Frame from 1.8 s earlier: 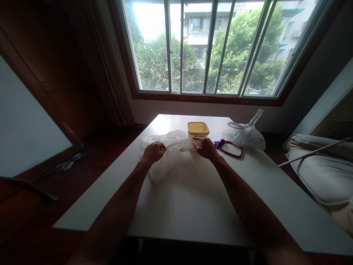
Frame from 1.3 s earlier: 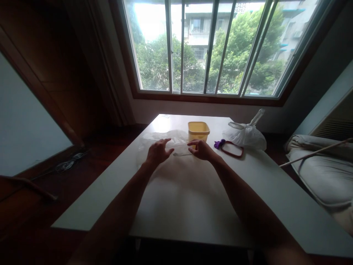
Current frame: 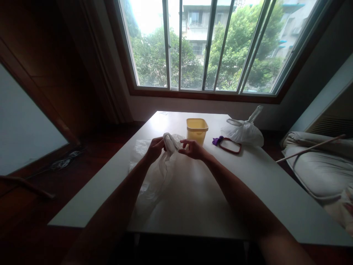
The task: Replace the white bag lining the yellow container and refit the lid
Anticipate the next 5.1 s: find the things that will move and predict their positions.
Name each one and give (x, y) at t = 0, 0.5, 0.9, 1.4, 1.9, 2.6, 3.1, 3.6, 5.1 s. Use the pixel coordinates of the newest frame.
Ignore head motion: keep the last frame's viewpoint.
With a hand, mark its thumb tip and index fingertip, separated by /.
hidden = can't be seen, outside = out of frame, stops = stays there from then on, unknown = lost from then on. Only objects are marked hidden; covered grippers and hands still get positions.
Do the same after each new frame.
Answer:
translucent white liner bag: (160, 166) (160, 168) (165, 160) (181, 147) (190, 139) (189, 132) (188, 130) (187, 127) (201, 102)
left hand: (168, 138)/(165, 147) (163, 138)/(162, 143) (160, 137)/(160, 140) (159, 132)/(160, 132) (193, 147)/(183, 157) (171, 134)/(170, 136) (167, 124)/(166, 130) (168, 114)/(169, 117) (182, 101)/(181, 100)
right hand: (180, 151)/(179, 144) (180, 152)/(179, 148) (187, 137)/(189, 141) (201, 127)/(202, 130) (205, 121)/(205, 125) (210, 120)/(210, 124) (207, 124)/(206, 124) (200, 130)/(202, 130) (215, 102)/(215, 100)

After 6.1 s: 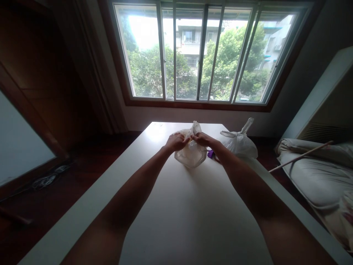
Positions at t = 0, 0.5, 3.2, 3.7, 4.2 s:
translucent white liner bag: (191, 151) (193, 157) (193, 158) (195, 156) (194, 155)
right hand: (189, 137)/(193, 141) (190, 141)/(194, 145) (206, 145)/(209, 151) (206, 144)/(204, 146) (212, 144)/(205, 141)

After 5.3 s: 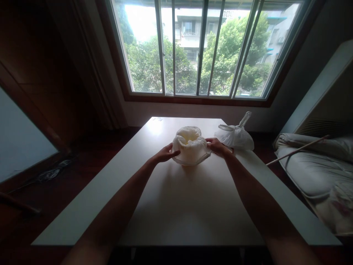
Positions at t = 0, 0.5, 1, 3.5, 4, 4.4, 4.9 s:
yellow container: (189, 151) (189, 151) (189, 151) (180, 153) (182, 153) (184, 153) (188, 152)
left hand: (180, 153)/(181, 144) (172, 133)/(174, 128) unknown
right hand: (203, 146)/(200, 144) (206, 133)/(202, 129) (202, 129)/(197, 131) unknown

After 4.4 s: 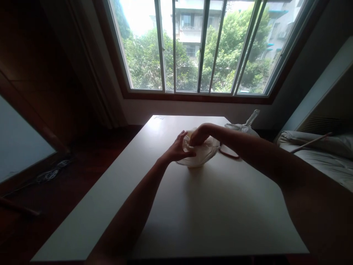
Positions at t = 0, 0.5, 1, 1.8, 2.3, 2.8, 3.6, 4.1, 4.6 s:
translucent white liner bag: (200, 151) (202, 152) (203, 148) (206, 154) (209, 153) (206, 152) (207, 152) (207, 152) (204, 150)
right hand: (190, 144)/(192, 144) (214, 145)/(212, 135) (207, 160)/(205, 148) (213, 133)/(208, 130) (213, 135)/(208, 132) (215, 132)/(210, 130) (213, 134)/(207, 129) (212, 134)/(205, 131) (216, 131)/(209, 133)

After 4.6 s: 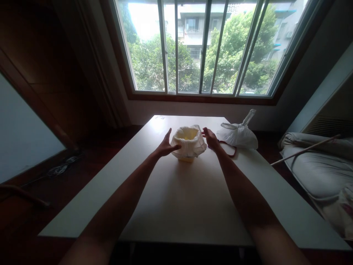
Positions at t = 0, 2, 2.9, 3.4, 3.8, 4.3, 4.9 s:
translucent white liner bag: (189, 144) (184, 138) (181, 142) stops
brown ring lid: (227, 149) hidden (204, 119) (189, 127) (186, 131) stops
left hand: (181, 147)/(171, 128) (185, 141)/(186, 142) (183, 142)/(184, 134) (182, 138)/(176, 123) (183, 141)/(176, 123) (184, 141)/(179, 129) (182, 141)/(178, 130)

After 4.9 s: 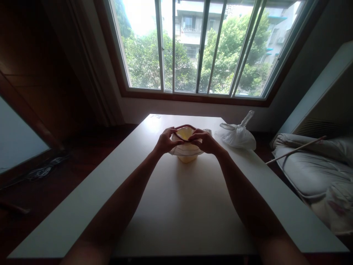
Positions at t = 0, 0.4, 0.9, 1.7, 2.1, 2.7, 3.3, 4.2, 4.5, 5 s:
brown ring lid: (186, 133) (186, 134) (187, 133) (190, 134) (190, 134) (190, 134) (191, 135) (193, 134) (194, 135) (195, 136)
left hand: (183, 143)/(177, 131) (183, 143)/(178, 131) (185, 142)/(180, 129) (188, 143)/(184, 136) stops
right hand: (191, 142)/(188, 141) (190, 142)/(187, 141) (190, 143)/(187, 141) (201, 132)/(197, 131) (200, 133)/(198, 130) (201, 134)/(198, 131) (203, 134)/(199, 134) (198, 129)/(194, 127) (199, 128)/(196, 127) (202, 129)/(196, 127)

